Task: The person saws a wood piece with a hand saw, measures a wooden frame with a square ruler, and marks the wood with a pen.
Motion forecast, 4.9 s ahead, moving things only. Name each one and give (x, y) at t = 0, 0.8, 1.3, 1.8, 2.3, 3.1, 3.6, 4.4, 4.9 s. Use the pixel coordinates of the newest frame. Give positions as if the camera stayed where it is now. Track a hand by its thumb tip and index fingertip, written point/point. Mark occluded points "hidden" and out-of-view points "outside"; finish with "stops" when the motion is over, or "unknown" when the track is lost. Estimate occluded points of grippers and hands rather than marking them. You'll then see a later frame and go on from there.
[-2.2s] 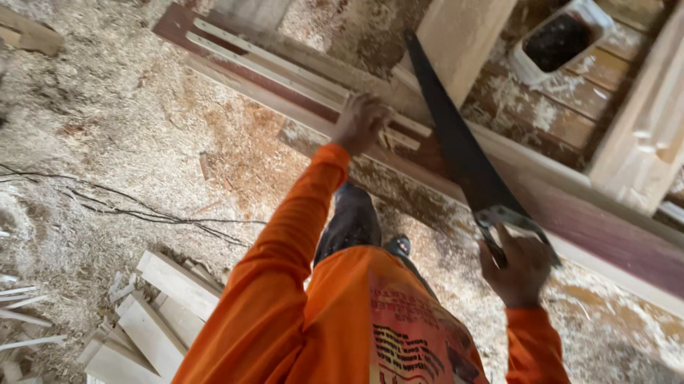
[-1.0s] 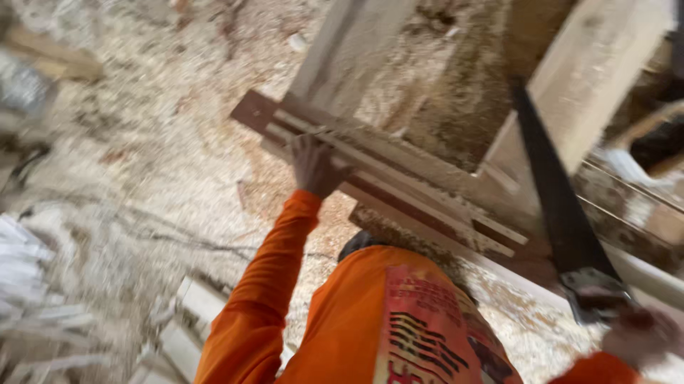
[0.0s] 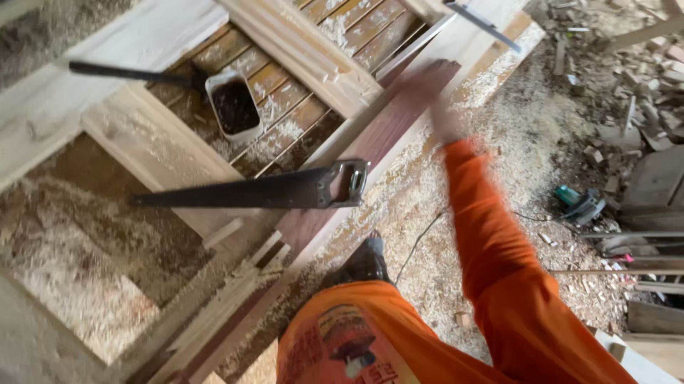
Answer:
short mitered wood strip: hidden (296, 250) (405, 25) outside outside outside outside outside hidden
long thin wood strip: (294, 32) (294, 32) (294, 32) (294, 32) (294, 32) (294, 32) outside outside outside
left hand: (142, 315)/(132, 317) (269, 249)/(276, 238) (349, 143)/(332, 129) (390, 118)/(350, 108) (383, 123)/(350, 115) (309, 74)/(296, 80) (368, 134)/(348, 125) (281, 92)/(295, 84) (402, 61)/(363, 82)
right hand: (423, 99)/(424, 95) (358, 244)/(362, 228) (445, 43)/(442, 37) outside outside (359, 51)/(355, 32) (346, 59)/(338, 57) (471, 80)/(478, 71) outside

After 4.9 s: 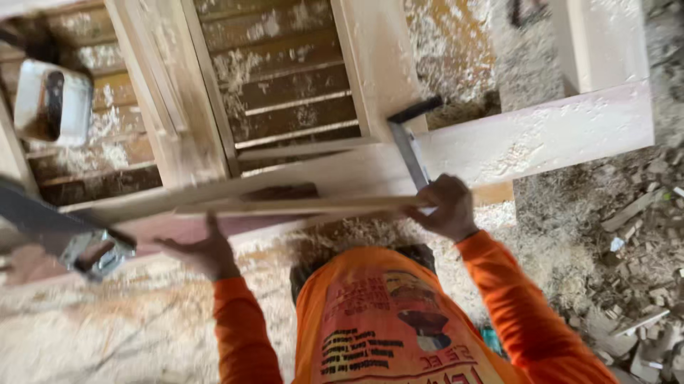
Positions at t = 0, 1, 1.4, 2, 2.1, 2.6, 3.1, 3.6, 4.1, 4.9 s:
long thin wood strip: (305, 206) (328, 94) (345, 102) (388, 64) (396, 60) (394, 74) (405, 65) (385, 68) (378, 49) (361, 47)
metal try square with black handle: (408, 155) (395, 161) (349, 195) (349, 195) (349, 195) (349, 195) (349, 195) (344, 204) (349, 162) (320, 151)
white ballpoint pen: (420, 162) (381, 190) (362, 203) (403, 76) (407, 68) (406, 45) (396, 69) (373, 127) (352, 56) (358, 105)
left hand: (213, 212)/(155, 227) (309, 187)/(306, 200) (341, 205)/(341, 214) (424, 170)/(408, 155) (420, 171)/(407, 159) (408, 162)/(396, 156) (419, 170)/(405, 167) (411, 172)/(393, 170) (408, 163)/(391, 163) (388, 163)/(369, 159)
right hand: (403, 208)/(423, 203) (402, 184)/(411, 169) (378, 202)/(371, 180) (398, 104)/(397, 98) (399, 93)/(403, 95) (395, 76)/(396, 65) (398, 85)/(402, 94) (385, 146)/(386, 133) (351, 83)/(353, 74) (363, 139)/(367, 134)

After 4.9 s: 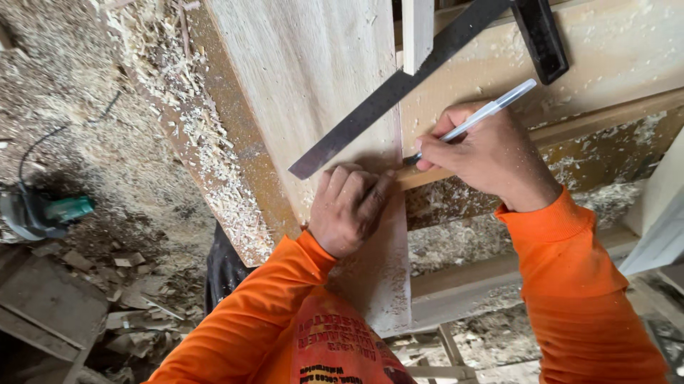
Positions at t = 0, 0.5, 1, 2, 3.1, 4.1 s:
long thin wood strip: (572, 129) (567, 125) (565, 122) (441, 299) (351, 77) (461, 206)
metal try square with black handle: (411, 77) (411, 77) (411, 77) (405, 37) outside (546, 340)
white ballpoint pen: (472, 121) (476, 123) (472, 124) (408, 285) (344, 150) outside
left hand: (381, 196)/(391, 170) (379, 193)/(395, 164) (377, 195)/(392, 165) (311, 158)/(287, 117) (253, 127)/(251, 128) (378, 191)/(405, 186)
right hand: (421, 145)/(427, 149) (427, 145)/(432, 151) (424, 146)/(429, 152) (409, 238)/(422, 232) (333, 108)/(346, 83) (485, 353)/(485, 331)

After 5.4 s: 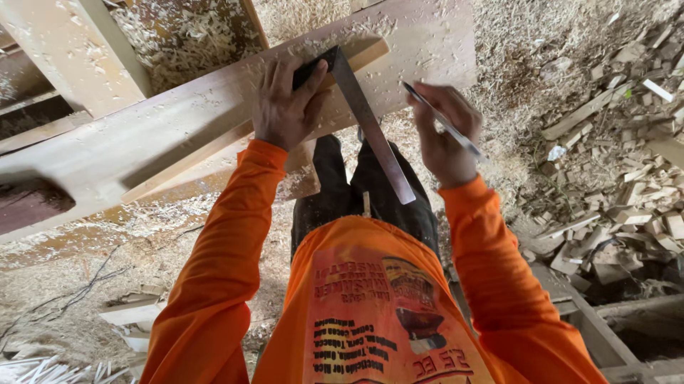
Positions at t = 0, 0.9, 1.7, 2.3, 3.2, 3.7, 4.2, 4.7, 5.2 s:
long thin wood strip: (254, 125) (252, 123) (256, 114) (263, 120) (262, 114) (262, 111) (264, 109) (245, 118) (248, 122)
metal try square with black handle: (363, 112) (356, 99) (359, 91) (380, 100) (380, 94) (382, 92) (384, 90) (328, 73) (331, 77)
white ballpoint pen: (444, 121) (415, 167) (443, 147) (455, 137) (458, 135) (460, 133) (495, 112) (389, 62) (392, 65)
left hand: (327, 89)/(326, 61) (326, 86)/(315, 53) (318, 101)/(289, 64) (325, 91)/(331, 83) (326, 85)/(330, 76) (327, 83)/(332, 74) (330, 76)/(327, 80) (318, 81)/(316, 77) (323, 87)/(323, 80)
right hand: (421, 100)/(419, 88) (391, 151)/(386, 149) (409, 130)/(427, 128) (418, 125)/(436, 109) (422, 121)/(439, 105) (424, 118)/(441, 101) (484, 79)/(468, 59) (348, 64)/(347, 57) (351, 66)/(350, 62)

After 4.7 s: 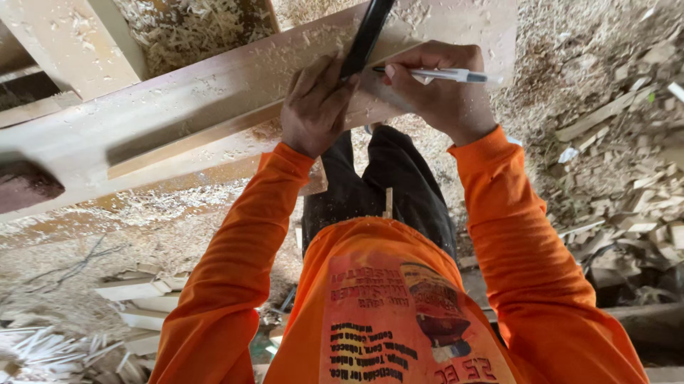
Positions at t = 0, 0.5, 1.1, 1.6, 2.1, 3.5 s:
long thin wood strip: (267, 113) (269, 117) (265, 115) (292, 164) (222, 282) (38, 328)
metal try square with black handle: (366, 75) (368, 79) (396, 94) (478, 110) (331, 159) (119, 161)
white ballpoint pen: (438, 74) (439, 77) (494, 111) (517, 192) (394, 193) hidden
left hand: (353, 83)/(351, 77) (356, 89)/(357, 81) (355, 89)/(353, 82) (312, 160)/(305, 151) (223, 273)/(215, 271) (31, 314)/(26, 314)
right hand: (391, 69)/(391, 61) (393, 71)/(392, 67) (437, 86)/(435, 86) (483, 152)/(504, 137) (359, 170)/(351, 158) (62, 113)/(70, 97)

